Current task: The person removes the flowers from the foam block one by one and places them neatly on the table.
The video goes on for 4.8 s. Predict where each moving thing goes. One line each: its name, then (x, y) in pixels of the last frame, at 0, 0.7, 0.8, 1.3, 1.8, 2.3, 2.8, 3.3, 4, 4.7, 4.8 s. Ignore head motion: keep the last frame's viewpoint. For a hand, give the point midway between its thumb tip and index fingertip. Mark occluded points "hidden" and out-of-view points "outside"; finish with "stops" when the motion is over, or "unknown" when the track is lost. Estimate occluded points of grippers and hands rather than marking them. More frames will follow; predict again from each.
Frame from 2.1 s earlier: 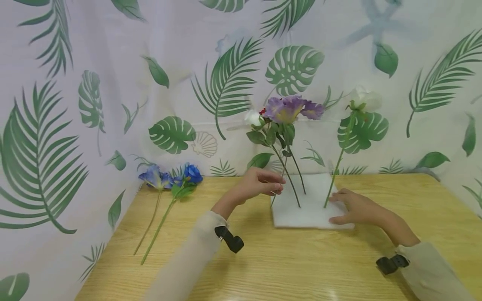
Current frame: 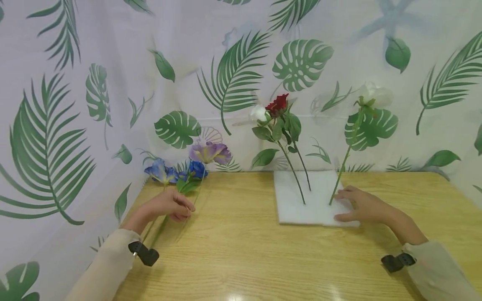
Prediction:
purple flower: (202, 181) (200, 186) (199, 186) (197, 190) (200, 193) (195, 195) (196, 195) stops
left hand: (204, 207) (203, 209) (202, 210) (198, 210) (196, 212) (192, 214) (193, 214) (198, 200) (264, 169) (301, 177) (303, 179)

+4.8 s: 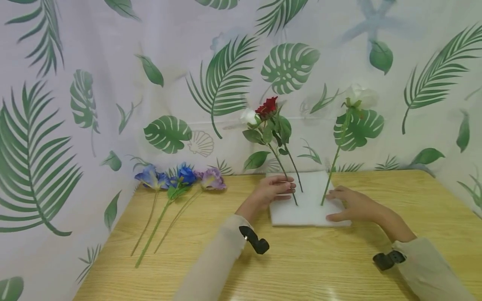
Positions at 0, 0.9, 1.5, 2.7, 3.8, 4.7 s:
small white rose with dark leaves: (273, 150) (273, 150) (280, 148) (276, 136) (233, 147) (215, 191)
left hand: (295, 180) (298, 181) (299, 180) (291, 171) (232, 188) (214, 215)

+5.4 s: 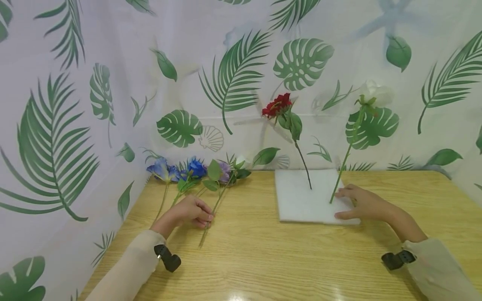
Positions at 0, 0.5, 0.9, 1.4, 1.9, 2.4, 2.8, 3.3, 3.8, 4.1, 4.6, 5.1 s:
left hand: (223, 211) (222, 210) (219, 211) (218, 214) (218, 214) (218, 212) (222, 201) (249, 180) (282, 160) (295, 160) (310, 168) (313, 174)

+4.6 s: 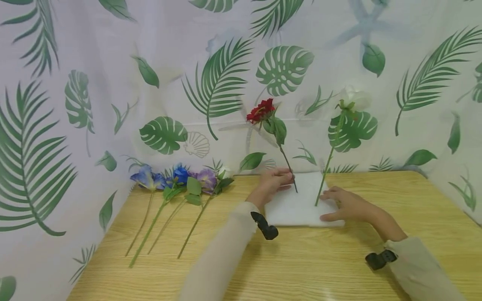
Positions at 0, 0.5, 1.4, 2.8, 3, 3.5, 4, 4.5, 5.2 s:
red flower: (279, 141) (279, 141) (281, 139) (265, 127) (266, 127) (266, 132) (243, 145) (235, 166) (228, 184)
left hand: (295, 171) (299, 176) (299, 175) (289, 167) (284, 171) (266, 178) (240, 188) (225, 203) (219, 214)

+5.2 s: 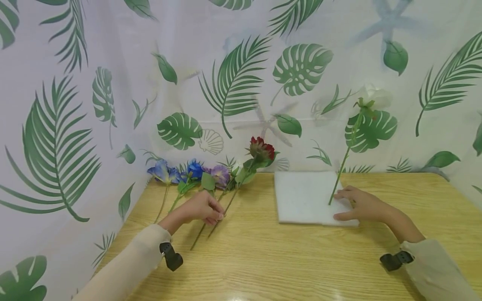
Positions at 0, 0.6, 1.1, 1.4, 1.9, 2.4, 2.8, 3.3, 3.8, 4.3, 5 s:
red flower: (241, 181) (239, 189) (234, 192) (229, 192) (231, 195) stops
left hand: (232, 210) (233, 215) (227, 217) (224, 216) (226, 218) (226, 219) (226, 219) (226, 219) (229, 210) (258, 194) (313, 180)

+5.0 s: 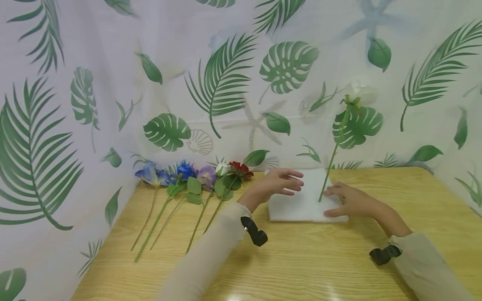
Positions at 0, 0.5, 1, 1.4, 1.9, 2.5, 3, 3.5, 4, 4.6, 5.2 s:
large white rose with light green stem: (340, 134) (340, 134) (340, 134) (331, 134) (325, 133) (319, 132) (317, 122) (316, 125) (314, 124) (305, 126) (287, 130)
left hand: (303, 178) (320, 182) (324, 183) (325, 185) (324, 185) (322, 185) (319, 178) (310, 181) (303, 181) (293, 181) (274, 184)

